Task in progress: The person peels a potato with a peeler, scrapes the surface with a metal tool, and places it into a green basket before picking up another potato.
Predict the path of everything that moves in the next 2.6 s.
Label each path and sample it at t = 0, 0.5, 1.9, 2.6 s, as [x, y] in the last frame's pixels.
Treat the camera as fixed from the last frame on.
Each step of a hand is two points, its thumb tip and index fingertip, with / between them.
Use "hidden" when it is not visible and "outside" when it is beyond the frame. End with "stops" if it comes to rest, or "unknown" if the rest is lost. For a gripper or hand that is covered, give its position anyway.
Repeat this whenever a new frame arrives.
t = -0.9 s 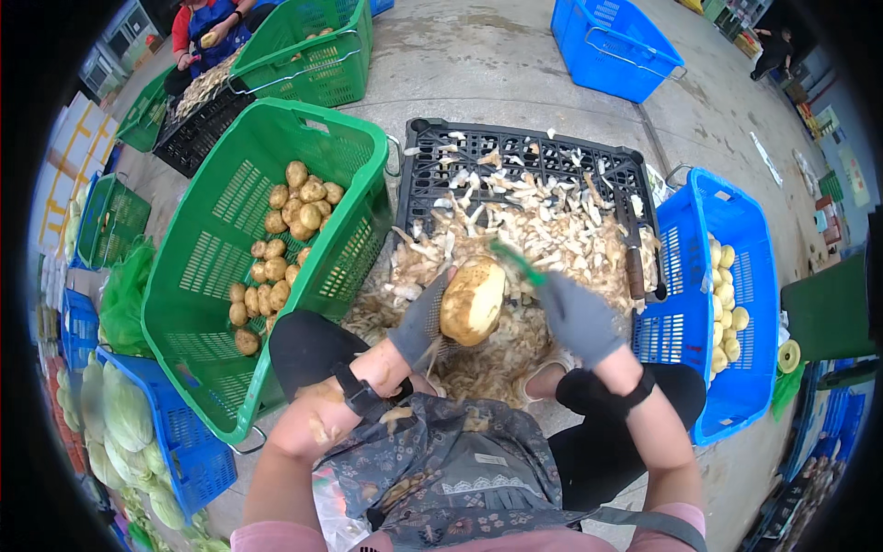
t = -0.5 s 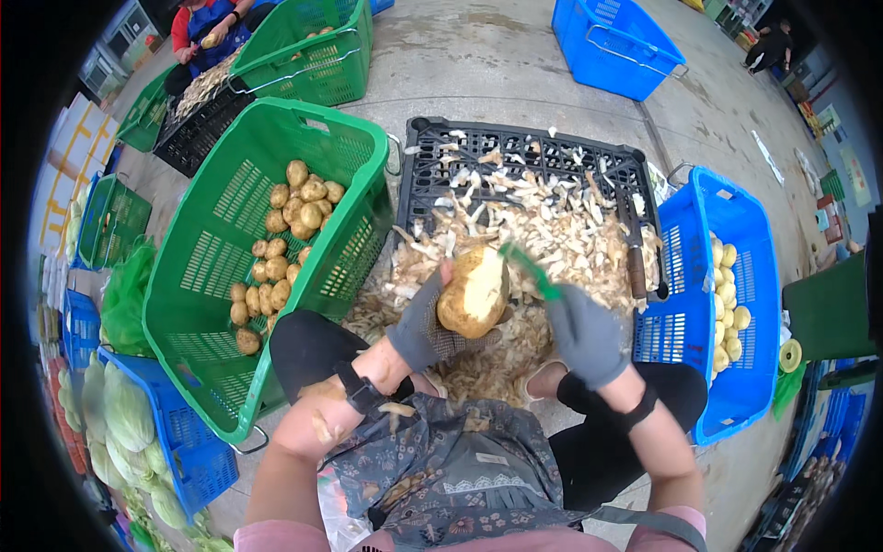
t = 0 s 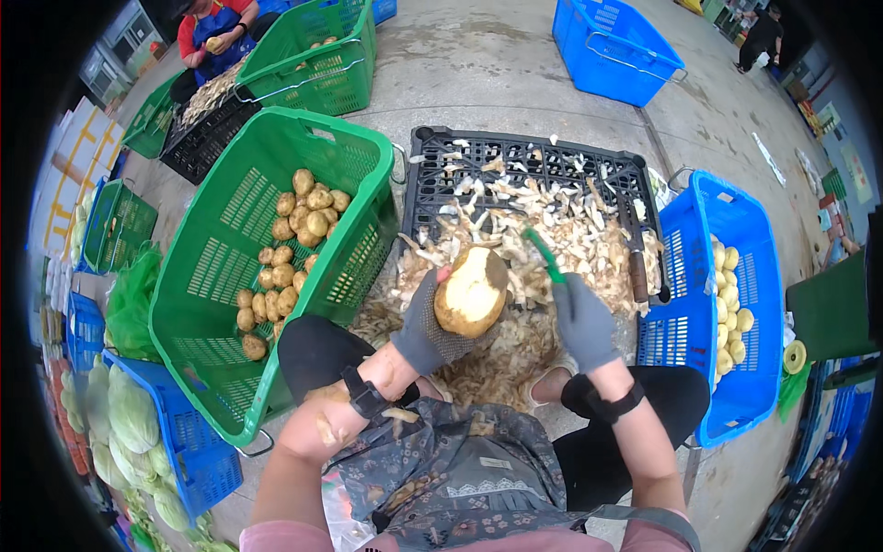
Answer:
green vegetable peeler: [544, 255] [495, 321] [490, 287] [494, 287]
left hand: [449, 268]/[484, 267] [449, 260]/[488, 261] [486, 317]/[459, 273] [472, 316]/[451, 286]
right hand: [539, 320]/[540, 301] [524, 341]/[525, 321] [506, 318]/[511, 310] [497, 314]/[502, 315]

